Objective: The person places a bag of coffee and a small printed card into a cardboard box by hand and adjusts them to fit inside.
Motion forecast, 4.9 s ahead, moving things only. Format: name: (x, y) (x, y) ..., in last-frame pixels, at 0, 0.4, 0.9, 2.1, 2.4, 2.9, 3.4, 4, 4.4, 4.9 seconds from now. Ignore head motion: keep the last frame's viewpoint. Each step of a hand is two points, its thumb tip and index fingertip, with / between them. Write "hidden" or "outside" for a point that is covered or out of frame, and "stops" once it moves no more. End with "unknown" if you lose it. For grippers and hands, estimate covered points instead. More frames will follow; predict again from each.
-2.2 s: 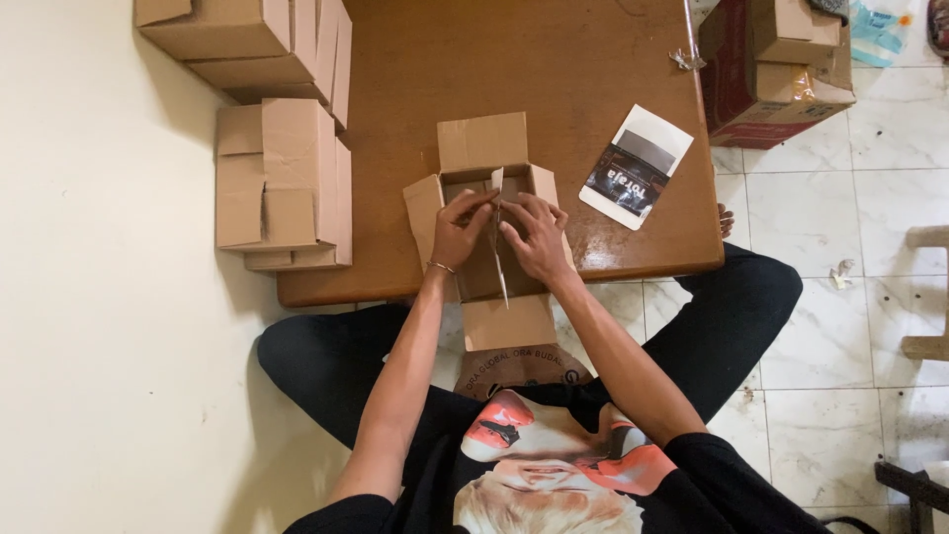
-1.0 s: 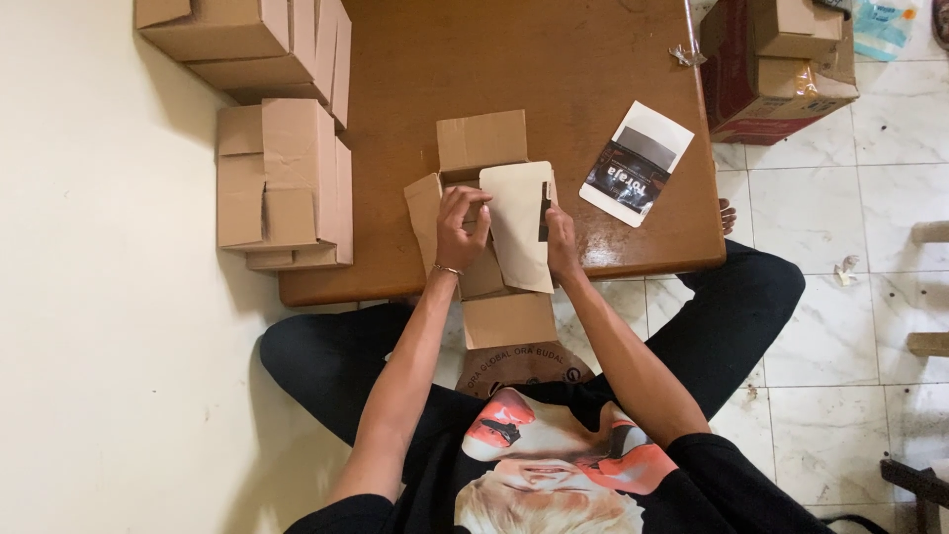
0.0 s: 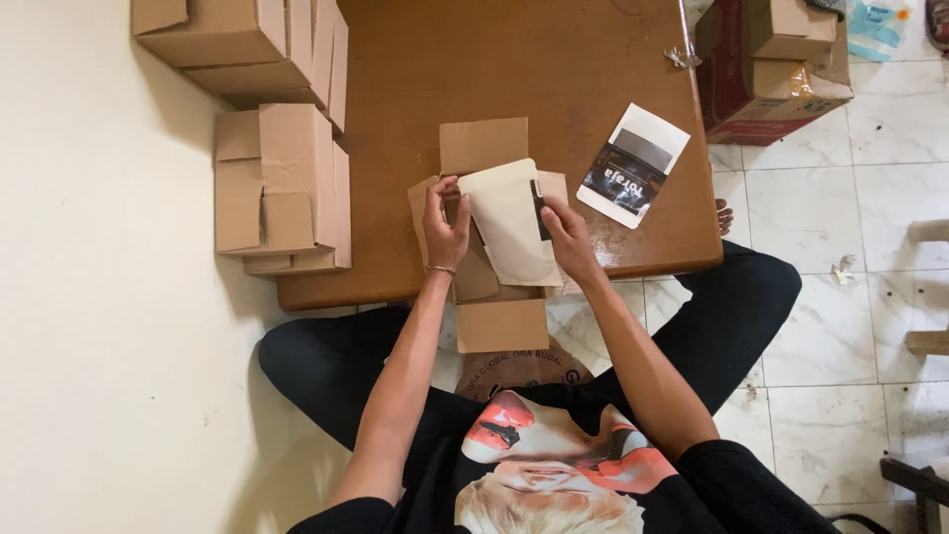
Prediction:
cream paper coffee pouch with black label: (509, 223) (495, 214) (500, 227) (496, 235) stops
left hand: (467, 195)/(457, 178) (461, 193)/(460, 182) (466, 199)/(467, 220) stops
right hand: (547, 210)/(532, 199) (537, 213)/(538, 185) (533, 187)/(529, 200) (516, 195)/(529, 212) (535, 189)/(530, 207) (536, 190)/(525, 198) (536, 190)/(530, 208) (536, 190)/(531, 205) (511, 198)/(530, 211) (519, 192)/(527, 207)

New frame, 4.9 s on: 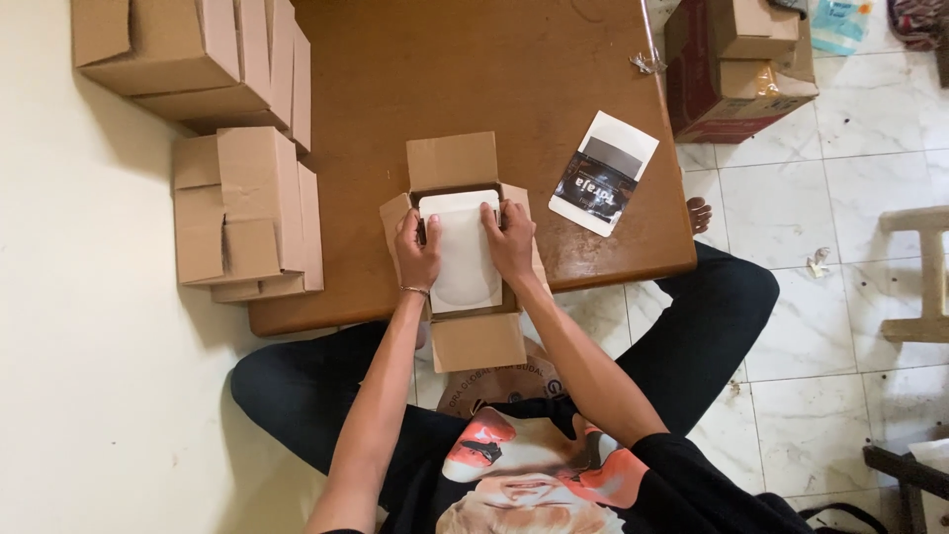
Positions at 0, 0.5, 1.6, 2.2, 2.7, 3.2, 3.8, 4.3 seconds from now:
right hand: (483, 207)/(492, 221) (495, 203)/(496, 221) (497, 209)/(500, 227) (496, 211)/(499, 228) (490, 213)/(491, 230) (489, 217)/(490, 229) (508, 207)/(504, 229) (500, 215)/(503, 228)

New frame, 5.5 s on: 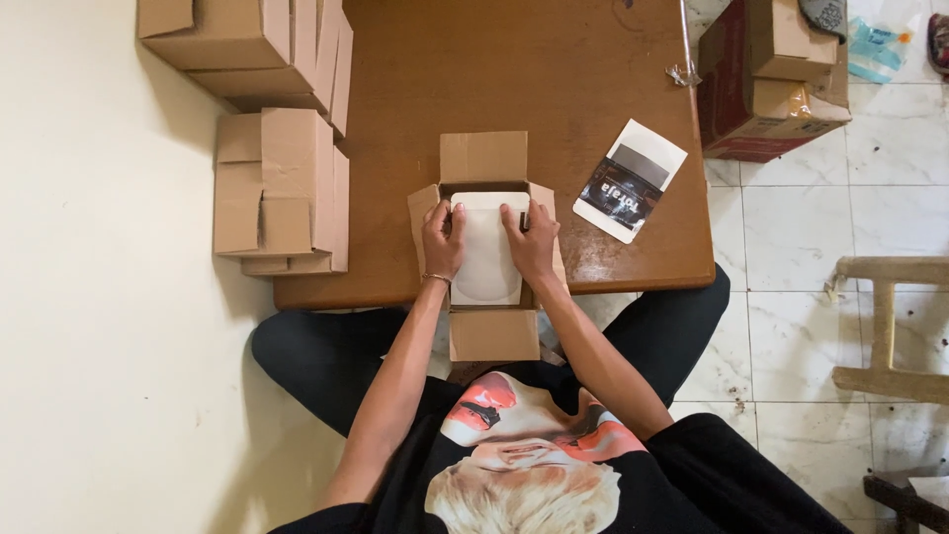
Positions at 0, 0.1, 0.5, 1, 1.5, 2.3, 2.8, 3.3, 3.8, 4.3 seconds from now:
left hand: (462, 208)/(457, 225) (461, 207)/(458, 224) (460, 206)/(457, 224) (461, 206)/(458, 225) (460, 206)/(457, 225) (462, 206)/(458, 224) (446, 213)/(461, 206) (449, 224)/(467, 201) (449, 217)/(466, 199) (428, 212)/(403, 195)
right hand: (499, 207)/(515, 221) (498, 206)/(517, 217) (506, 208)/(521, 218) (493, 209)/(517, 209) (512, 201)/(519, 219) (508, 205)/(520, 217) (492, 210)/(518, 216) (511, 206)/(520, 195) (511, 206)/(521, 192) (514, 205)/(521, 203)

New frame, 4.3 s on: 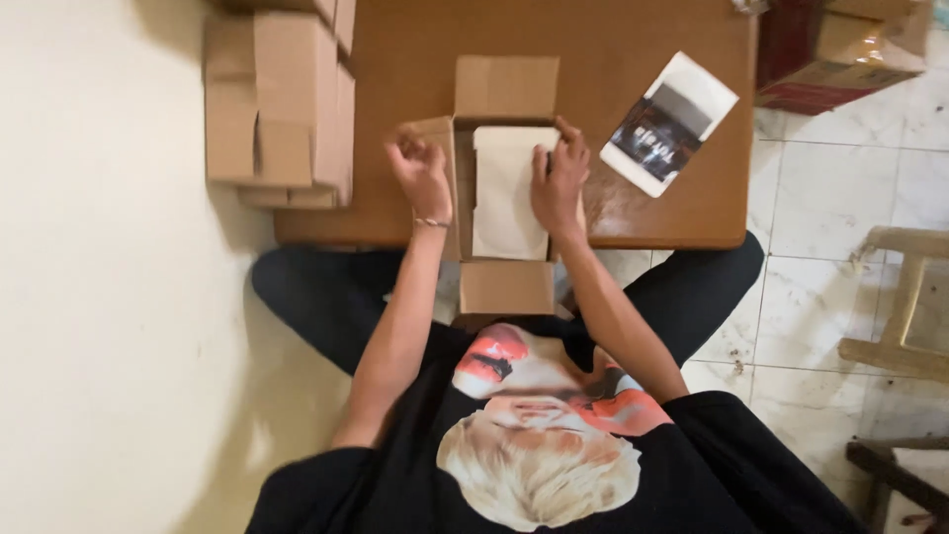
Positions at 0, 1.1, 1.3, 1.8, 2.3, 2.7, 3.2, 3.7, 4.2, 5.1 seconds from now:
left hand: (439, 149)/(413, 128) (442, 160)/(377, 101) (450, 161)/(391, 120) (455, 158)/(403, 126) (449, 167)/(390, 103) (450, 218)/(384, 132) (457, 206)/(392, 126) (475, 182)/(437, 140) (470, 187)/(432, 146) (472, 200)/(436, 156)
right hand: (536, 149)/(545, 146) (539, 147)/(546, 123) (536, 145)/(539, 148) (535, 145)/(541, 151) (538, 146)/(541, 128) (540, 149)/(546, 130) (542, 148)/(546, 131) (528, 150)/(544, 148) (530, 150)/(546, 146) (518, 152)/(547, 151)

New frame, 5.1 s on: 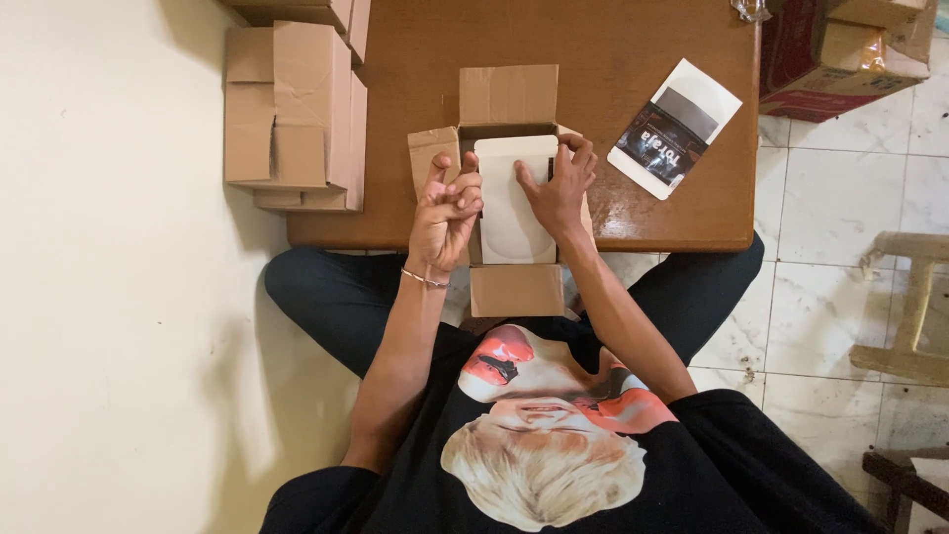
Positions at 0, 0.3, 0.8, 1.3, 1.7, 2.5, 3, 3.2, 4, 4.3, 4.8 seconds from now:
left hand: (476, 207)/(442, 165) (484, 203)/(451, 155) (473, 204)/(440, 163) (482, 216)/(451, 170) (483, 209)/(455, 174) (492, 216)/(464, 173) (463, 203)/(432, 173) (461, 194)/(431, 165) (465, 180)/(439, 144) (463, 179)/(441, 137) (508, 172)/(498, 152)
right hand: (519, 163)/(547, 163) (528, 156)/(547, 160) (542, 161)/(557, 146) (522, 171)/(550, 154) (527, 170)/(547, 155) (526, 172)/(547, 154) (521, 182)/(542, 160) (521, 183)/(540, 161) (524, 179)/(539, 159) (524, 180)/(541, 160) (526, 169)/(536, 161)

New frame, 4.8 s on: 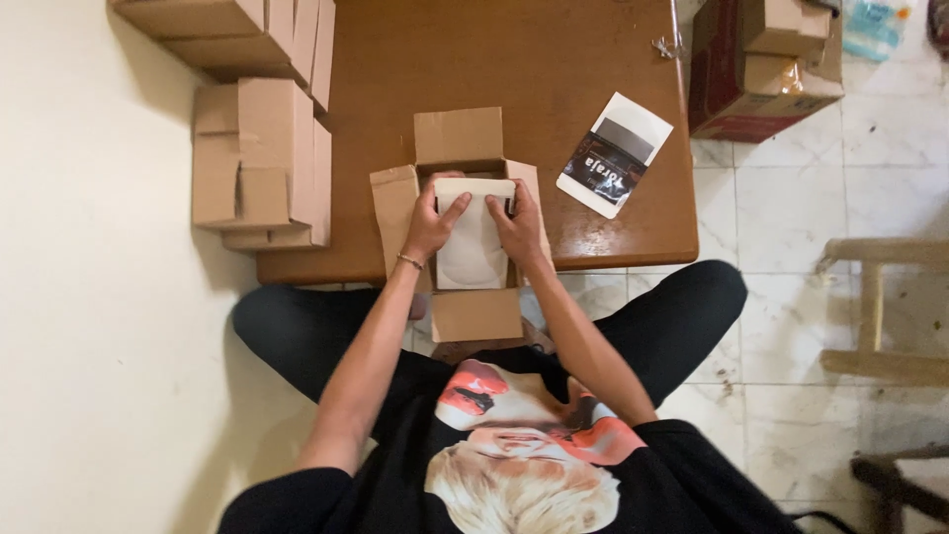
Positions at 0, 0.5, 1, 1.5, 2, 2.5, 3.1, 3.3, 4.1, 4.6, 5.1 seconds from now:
left hand: (472, 198)/(463, 181) (484, 207)/(466, 206) (460, 205)/(450, 211) (456, 198)/(457, 203) (448, 203)/(457, 215) (446, 199)/(460, 213) (453, 208)/(464, 219) (461, 209)/(468, 223) (465, 208)/(469, 192) stops
right hand: (488, 196)/(498, 188) (480, 199)/(504, 202) (466, 197)/(491, 205) (457, 208)/(498, 198) (475, 208)/(500, 184) (482, 200)/(503, 187) (472, 199)/(498, 181) (462, 203)/(501, 182) (473, 205)/(497, 185) (466, 209)/(496, 186) (464, 203)/(500, 186)

